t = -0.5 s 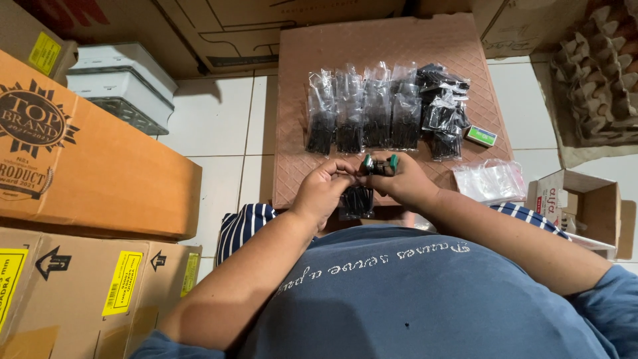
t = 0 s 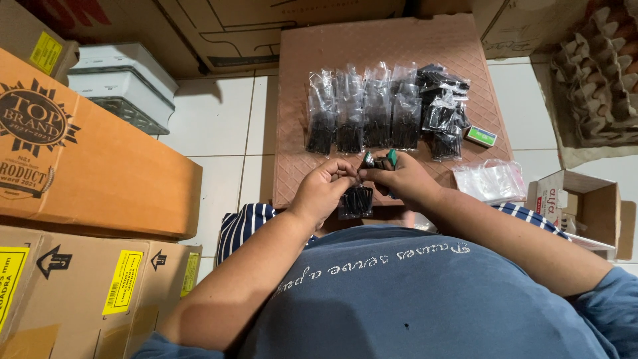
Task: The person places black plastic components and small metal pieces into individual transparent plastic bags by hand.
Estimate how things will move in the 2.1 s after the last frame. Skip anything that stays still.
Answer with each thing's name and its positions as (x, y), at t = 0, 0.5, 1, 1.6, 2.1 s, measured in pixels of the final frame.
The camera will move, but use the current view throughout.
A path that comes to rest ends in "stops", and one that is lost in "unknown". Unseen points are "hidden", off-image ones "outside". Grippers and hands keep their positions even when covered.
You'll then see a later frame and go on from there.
clear plastic bag of black components: (356, 199) (358, 198) (351, 198) (359, 188) (352, 186)

